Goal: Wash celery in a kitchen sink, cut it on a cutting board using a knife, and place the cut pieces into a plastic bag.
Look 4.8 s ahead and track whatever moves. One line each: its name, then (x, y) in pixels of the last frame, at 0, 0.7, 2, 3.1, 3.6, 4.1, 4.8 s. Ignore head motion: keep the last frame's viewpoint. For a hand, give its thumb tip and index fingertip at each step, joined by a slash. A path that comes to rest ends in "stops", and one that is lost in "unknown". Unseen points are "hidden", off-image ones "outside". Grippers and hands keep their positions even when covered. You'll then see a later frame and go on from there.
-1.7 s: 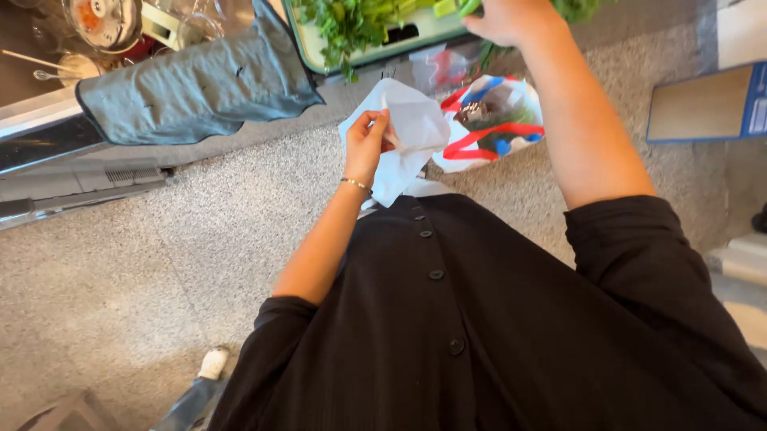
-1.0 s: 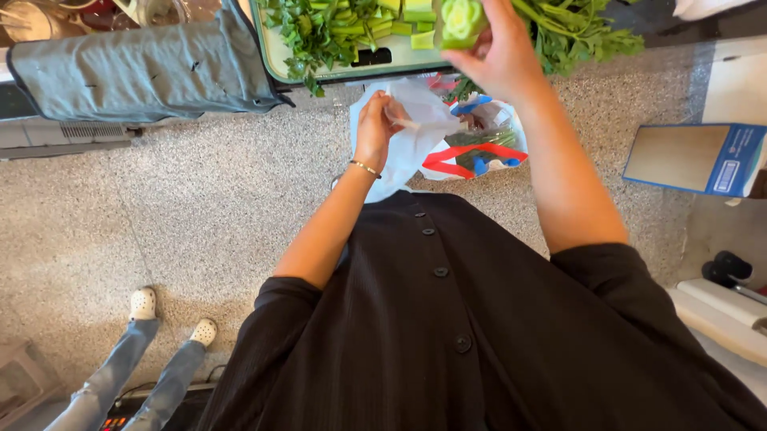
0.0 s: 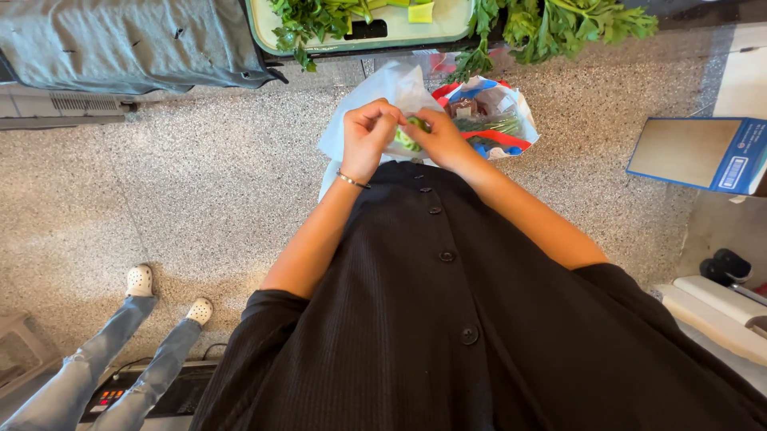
translucent white plastic bag: (386, 102) (407, 98) (414, 111) (416, 119) (420, 142) (427, 151) (430, 140)
celery base chunk: (411, 133) (421, 117) (422, 123) (425, 129) (426, 130) (428, 126) (443, 111)
left hand: (389, 113)/(399, 125) (412, 135)/(402, 112) (407, 136)/(406, 112) (401, 135)/(416, 115) (399, 131)/(408, 119) (431, 145)/(420, 115) (414, 142)/(412, 119)
right hand: (406, 131)/(404, 124) (413, 129)/(423, 103) (429, 133)/(430, 106) (439, 145)/(431, 113) (443, 135)/(428, 115) (436, 136)/(431, 112) (450, 119)/(441, 100)

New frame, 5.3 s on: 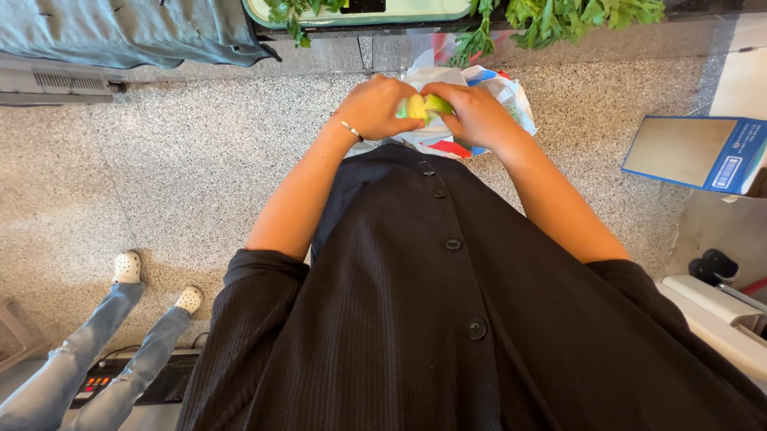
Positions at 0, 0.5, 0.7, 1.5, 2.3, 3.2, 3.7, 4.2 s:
translucent white plastic bag: (425, 127) (422, 127) (420, 124) (418, 131) (417, 127) (413, 106) (374, 85) (366, 66)
celery base chunk: (425, 107) (423, 102) (411, 100) (414, 90) (412, 92) (418, 111) (363, 106) hidden
left hand: (420, 126)/(414, 101) (420, 122)/(413, 100) (421, 113)/(407, 97) (421, 100)/(414, 91) (413, 104)/(409, 89) (399, 109)/(402, 85) (345, 112)/(353, 99) (360, 92)/(342, 39)
right hand: (442, 113)/(427, 90) (444, 119)/(432, 99) (431, 117)/(431, 97) (426, 105)/(413, 79) (426, 97)/(415, 82) (436, 111)/(413, 81) (393, 84)/(391, 74) outside

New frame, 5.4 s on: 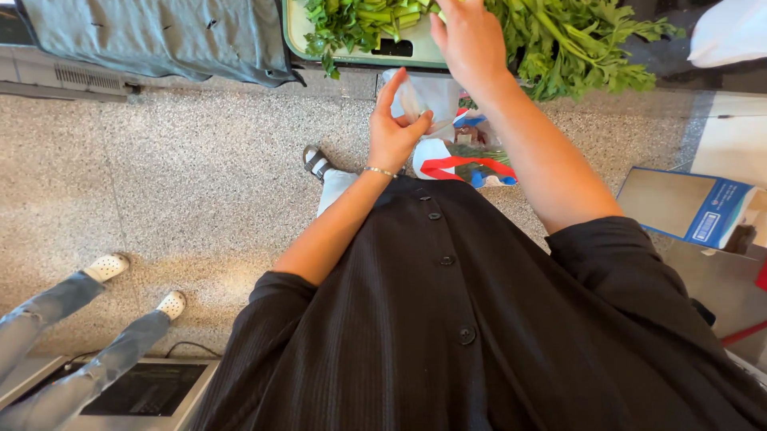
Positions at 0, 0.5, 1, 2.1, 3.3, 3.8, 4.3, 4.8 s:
translucent white plastic bag: (425, 102) (409, 103) (429, 115) (103, 10) outside outside outside outside
cut celery stalk pieces: (441, 10) (439, 63) (425, 148) (184, 22) hidden hidden hidden hidden
bunch of chopped celery leaves: (356, 24) (356, 24) (356, 24) (356, 24) outside outside outside outside
left hand: (427, 115)/(403, 70) (429, 120)/(400, 67) (420, 164)/(407, 103) (84, 33)/outside (207, 8)/outside (235, 14)/outside (239, 6)/outside (208, 3)/outside
right hand: (433, 19)/outside (430, 70)/(428, 54) (420, 128)/(406, 125) (142, 94)/outside (343, 15)/outside outside outside (268, 4)/outside

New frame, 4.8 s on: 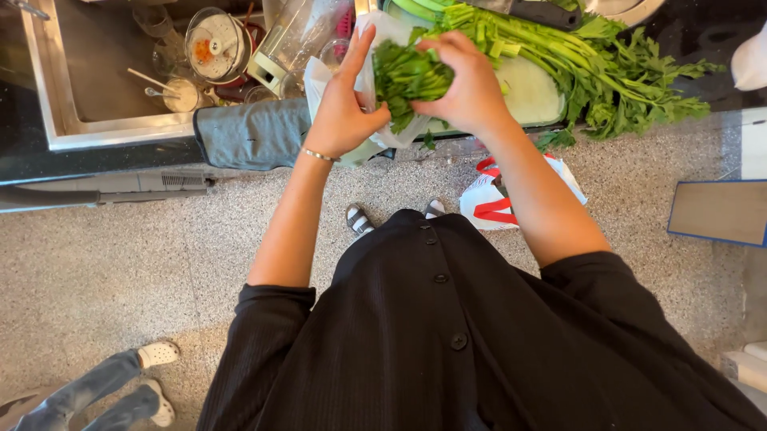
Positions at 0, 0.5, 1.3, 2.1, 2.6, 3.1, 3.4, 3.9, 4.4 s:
translucent white plastic bag: (366, 86) (346, 101) (381, 93) (377, 91) (374, 91) (356, 108) (368, 108) (388, 94) (389, 102)
bunch of chopped celery leaves: (410, 77) (398, 80) (380, 86) (371, 87) (379, 83) hidden hidden hidden hidden
bunch of chopped celery leaves: hidden (436, 54) (436, 54) (431, 36) (452, 16) (372, 101) (368, 92) (384, 83) (396, 90)
left hand: (379, 112)/(370, 23) (354, 133)/(354, 47) (374, 106)/(343, 29) (370, 110)/(348, 44) (379, 102)/(355, 20) (363, 125)/(354, 32) (357, 104)/(333, 23) (362, 86)/(339, 29) (367, 88)/(342, 45)
right hand: (417, 105)/(422, 50) (345, 114)/(341, 100) (433, 104)/(465, 41) (419, 65)/(412, 36) (436, 13)/outside (370, 67)/(359, 62) (373, 88)/(351, 47) (467, 58)/(456, 52) (422, 138)/(442, 95)

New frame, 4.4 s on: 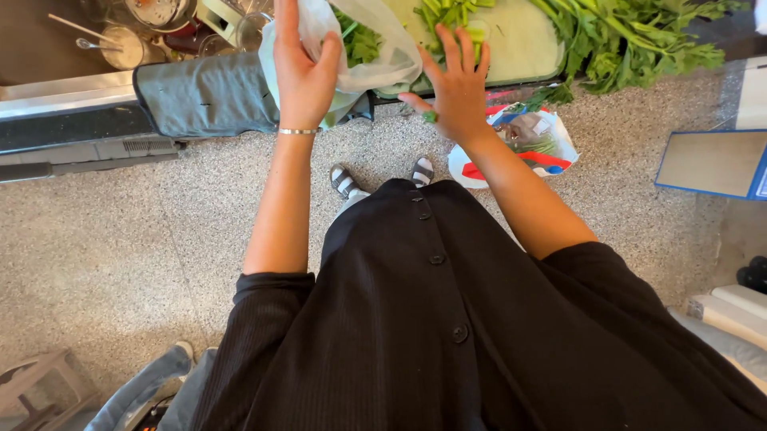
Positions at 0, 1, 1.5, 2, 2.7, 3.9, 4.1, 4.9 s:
translucent white plastic bag: (357, 54) (361, 53) (353, 49) (347, 51) (325, 92) (352, 48) (360, 48) (328, 47)
handful of chopped celery: (453, 18) (434, 8) outside outside (298, 49) (316, 54) (337, 51) (307, 38)
handful of chopped celery: hidden hidden hidden (432, 10) (432, 10) (432, 10) (432, 10) outside
left hand: (330, 37)/outside (356, 60)/outside (350, 66)/outside (359, 54)/outside (327, 66)/outside (336, 52)/(323, 29) (351, 50)/(335, 35) (283, 37)/(274, 8)
right hand: (399, 96)/(422, 43) (424, 33)/outside (425, 20)/outside outside (346, 24)/outside outside outside (395, 23)/outside

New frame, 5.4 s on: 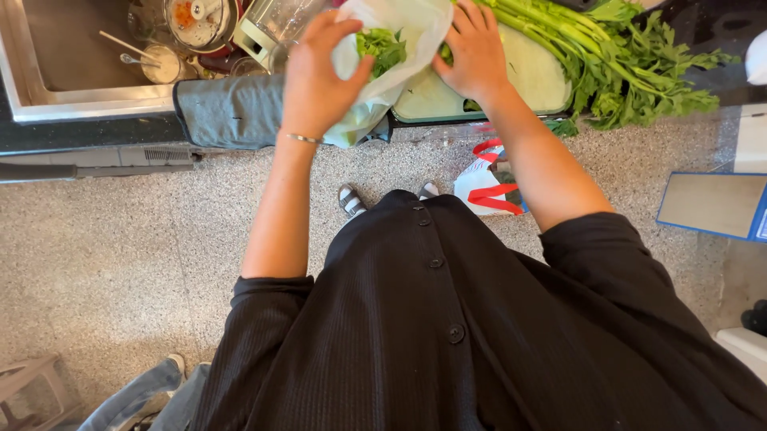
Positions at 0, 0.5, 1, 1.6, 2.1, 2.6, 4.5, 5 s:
translucent white plastic bag: (381, 69) (394, 72) (371, 75) (349, 101) (368, 65) (354, 72) (368, 69) (359, 74)
handful of chopped celery: (453, 46) (462, 42) (416, 45) (337, 50) (366, 45) (358, 45) (356, 48) (341, 42)
small celery bits: hidden hidden hidden (472, 40) (472, 40) (425, 40) hidden (366, 27)
left hand: (363, 58)/(353, 24) (367, 63)/(354, 12) (368, 69)/(352, 1) (344, 38)/(336, 5) (328, 35)/outside (314, 47)/(293, 1) (353, 61)/outside (350, 50)/outside
right hand: (437, 60)/(437, 23) (447, 57)/(456, 34) unknown

